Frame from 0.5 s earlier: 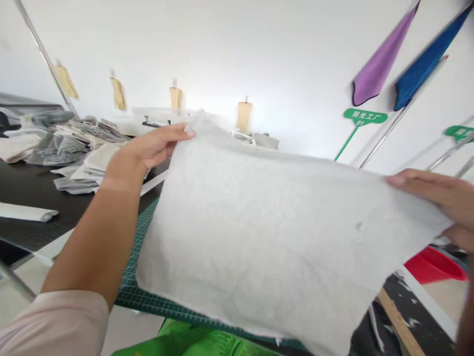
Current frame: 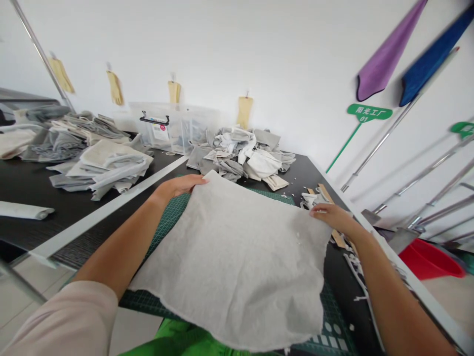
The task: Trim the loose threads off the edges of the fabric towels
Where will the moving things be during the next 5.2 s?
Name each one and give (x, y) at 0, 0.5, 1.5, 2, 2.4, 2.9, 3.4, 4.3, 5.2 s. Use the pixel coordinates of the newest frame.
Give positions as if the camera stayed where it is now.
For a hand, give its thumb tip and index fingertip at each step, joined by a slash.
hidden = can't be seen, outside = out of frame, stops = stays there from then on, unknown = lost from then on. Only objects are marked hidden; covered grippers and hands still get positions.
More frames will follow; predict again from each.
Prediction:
light gray fabric towel: (241, 262) (238, 263) (238, 263) (231, 263) (228, 267) (233, 266) stops
small blue thread snips: hidden hidden (297, 198) (248, 194) (236, 189) stops
left hand: (211, 183)/(212, 186) (214, 185)/(215, 192) (215, 184)/(216, 188) (218, 181)/(220, 186) (221, 190)/(223, 193) (220, 192)/(223, 190) (224, 197)/(227, 193) (224, 194)/(227, 192) (223, 193)/(226, 194)

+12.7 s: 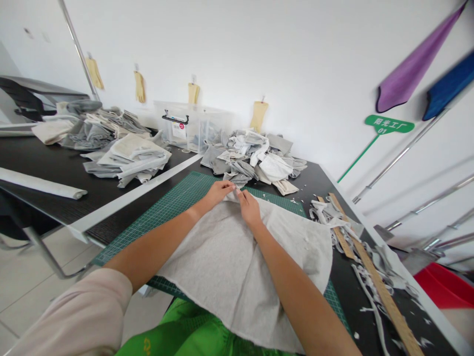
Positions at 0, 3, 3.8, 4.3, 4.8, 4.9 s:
small blue thread snips: (238, 191) (251, 193) (251, 193) (255, 191) (259, 190) (262, 190)
left hand: (237, 187)/(236, 190) (236, 191)/(235, 191) (237, 192)/(238, 192) (240, 193)/(237, 199) stops

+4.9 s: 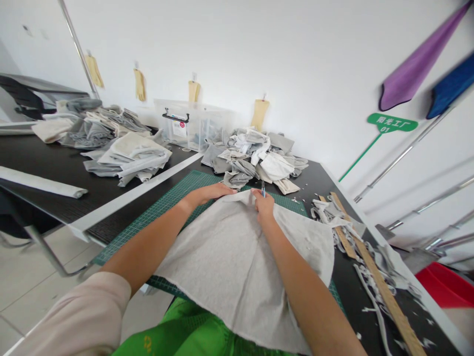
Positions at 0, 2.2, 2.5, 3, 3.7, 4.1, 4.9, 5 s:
light gray fabric towel: (246, 263) (290, 250) stops
small blue thread snips: (264, 189) (242, 191) (248, 191) (253, 192) stops
left hand: (238, 194)/(236, 200) (239, 190)/(242, 189) (241, 192)/(239, 190) (240, 191)/(240, 191) (242, 194)/(241, 194) stops
right hand: (253, 189)/(253, 191) (240, 190)/(241, 195) (244, 191)/(250, 197) (242, 194)/(244, 195) (241, 194)/(244, 193) (241, 194)/(251, 197) (239, 196)/(247, 198) (240, 196)/(246, 198)

